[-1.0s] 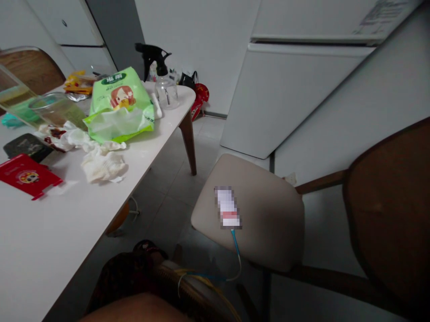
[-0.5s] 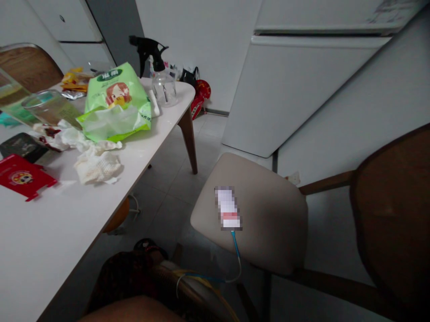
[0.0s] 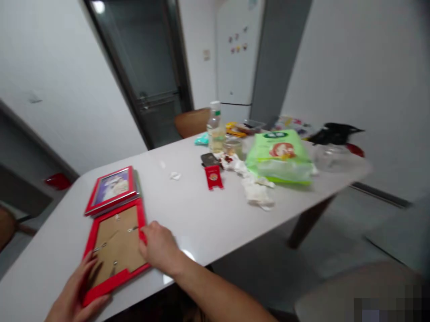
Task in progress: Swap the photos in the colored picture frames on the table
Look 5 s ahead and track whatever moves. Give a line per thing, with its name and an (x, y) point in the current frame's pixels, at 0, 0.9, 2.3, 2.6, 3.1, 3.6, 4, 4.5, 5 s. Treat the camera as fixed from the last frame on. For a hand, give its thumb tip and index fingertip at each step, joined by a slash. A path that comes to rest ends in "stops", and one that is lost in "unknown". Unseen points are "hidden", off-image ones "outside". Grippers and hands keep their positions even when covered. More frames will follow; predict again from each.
red picture frame: (117, 249) (108, 254) (106, 253) (103, 253) (102, 254) (105, 251) (106, 255) (105, 252) (124, 245)
brown backing board with stand: (118, 246) (104, 253) (104, 253) (104, 253) (104, 253) (103, 251) (95, 248) (13, 300) (20, 301)
photo of couple with red dress: hidden hidden hidden hidden hidden hidden hidden (104, 252) (123, 244)
left hand: (103, 287)/(98, 262) (89, 310)/(84, 273) (88, 310)/(79, 293) (84, 309)/(72, 301) (84, 308)/(73, 302) (84, 297)/(81, 271) (75, 294)/(74, 269) outside/(8, 304) (22, 304)/(13, 288)
right hand: (138, 242)/(141, 236) (128, 234)/(127, 231) (80, 261)/(84, 261) (87, 243)/(93, 242) (96, 235)/(100, 234) (106, 258)/(109, 244) (104, 250)/(105, 237) (110, 242)/(115, 229) (137, 227)/(141, 208)

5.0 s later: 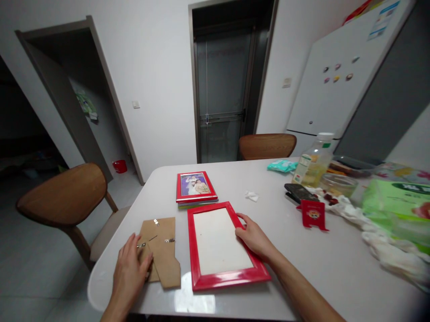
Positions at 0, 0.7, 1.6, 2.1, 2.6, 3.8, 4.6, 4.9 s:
brown backing board with stand: (155, 250) (148, 251) (148, 251) (148, 251) (148, 251) (148, 251) (150, 252) (148, 240)
photo of couple with red dress: (219, 241) (185, 231) (182, 242) (173, 235) (202, 237) (213, 241) stops
left hand: (151, 252)/(144, 236) (175, 245)/(168, 225) (165, 265)/(166, 250) (176, 259)/(184, 233) (192, 245)/(183, 230) (202, 273)/(203, 254) (141, 287)/(139, 266) (143, 275)/(141, 251)
right hand: (238, 231)/(235, 214) (233, 228)/(234, 211) (226, 227)/(224, 217) (185, 224)/(186, 206) (219, 228)/(213, 217) (220, 227)/(227, 224) (151, 278)/(153, 256) (159, 259)/(156, 239)

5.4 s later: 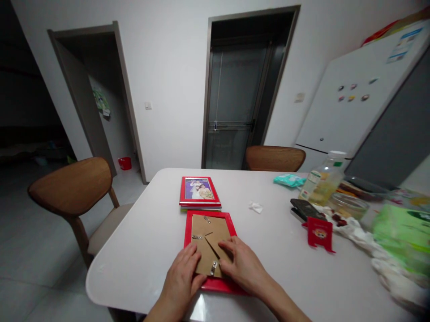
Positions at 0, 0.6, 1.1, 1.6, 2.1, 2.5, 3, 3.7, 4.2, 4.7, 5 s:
left hand: (201, 272)/(203, 255) (207, 290)/(202, 262) (206, 286)/(204, 271) (202, 287)/(203, 272) (201, 290)/(203, 275) (201, 291)/(203, 276) (201, 291)/(203, 275) (202, 290)/(203, 264) stops
right hand: (224, 260)/(217, 245) (216, 266)/(208, 260) (213, 282)/(206, 276) (225, 244)/(222, 240) (223, 246)/(219, 241) (195, 242)/(192, 246) (191, 239)/(191, 241) (191, 241)/(191, 244) (193, 241)/(193, 245) (193, 239)/(190, 243) (194, 234)/(193, 238)

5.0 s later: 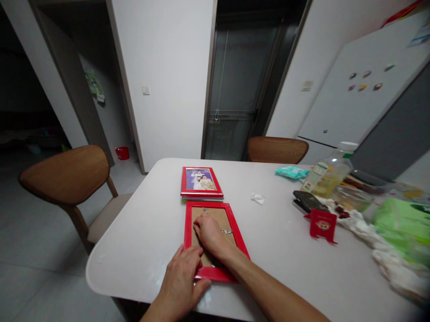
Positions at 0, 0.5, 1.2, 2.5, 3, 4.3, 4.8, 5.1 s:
red picture frame: (212, 239) (213, 240) (212, 241) (276, 236) (278, 234) (280, 237) stops
red picture frame: (201, 181) (201, 181) (201, 181) (201, 181) (201, 181) (211, 246) stops
left hand: (205, 281)/(207, 254) (205, 282)/(205, 252) (205, 279)/(203, 253) (276, 281)/(263, 237) (224, 220)/(215, 210) (219, 293)/(234, 271) (217, 294)/(221, 268) (203, 293)/(201, 276)
right hand: (196, 224)/(194, 229) (205, 209)/(206, 213) (237, 210)/(234, 208) (297, 224)/(292, 216) (248, 209)/(245, 200) (236, 234)/(233, 212) (231, 241)/(226, 227) (228, 236)/(222, 232)

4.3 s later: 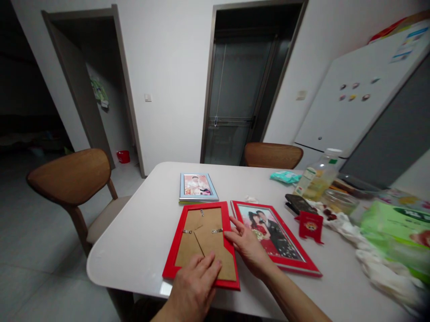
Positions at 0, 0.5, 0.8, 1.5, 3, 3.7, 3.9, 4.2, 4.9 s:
brown backing board with stand: (204, 241) (204, 241) (202, 239) (202, 239) (199, 239) (168, 229) (151, 232) (152, 239) (144, 240)
purple wedding photo with cream back: (197, 182) (197, 182) (197, 182) (197, 182) (197, 182) (197, 182) (203, 241) (207, 241) (201, 231)
left hand: (209, 283)/(223, 263) (207, 285)/(213, 262) (195, 284)/(194, 269) (192, 285)/(192, 270) (197, 279)/(192, 254) (153, 233)/(151, 222) (136, 237)/(135, 227) (137, 243)/(133, 228) (218, 262)/(219, 232)
right hand: (226, 230)/(224, 212) (223, 239)/(219, 226) (221, 234)/(215, 231) (200, 262)/(195, 263) (205, 248)/(201, 236) (214, 231)/(213, 219) (223, 237)/(222, 224) (227, 234)/(225, 218) (220, 226)/(223, 205)

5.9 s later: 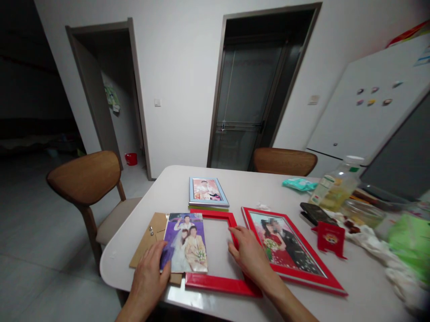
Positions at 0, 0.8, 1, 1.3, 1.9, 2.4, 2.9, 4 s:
brown backing board with stand: (156, 242) (156, 242) (156, 242) (156, 242) (156, 242) (163, 243) (161, 239) (219, 242)
purple wedding photo with cream back: (184, 242) (198, 232) (218, 240) (223, 244) (216, 245) (220, 246) (220, 246) hidden
left hand: (166, 260)/(168, 243) (191, 236)/(190, 228) (197, 246)/(188, 226) (202, 274)/(203, 250) (208, 277)/(209, 258) (148, 272)/(150, 250) (153, 267)/(152, 242) (205, 264)/(213, 256)
right hand: (232, 242)/(228, 230) (210, 228)/(204, 223) (229, 231)/(224, 219) (234, 234)/(225, 223) (227, 234)/(229, 230) (153, 279)/(163, 250) (169, 259)/(167, 232) (231, 261)/(223, 251)

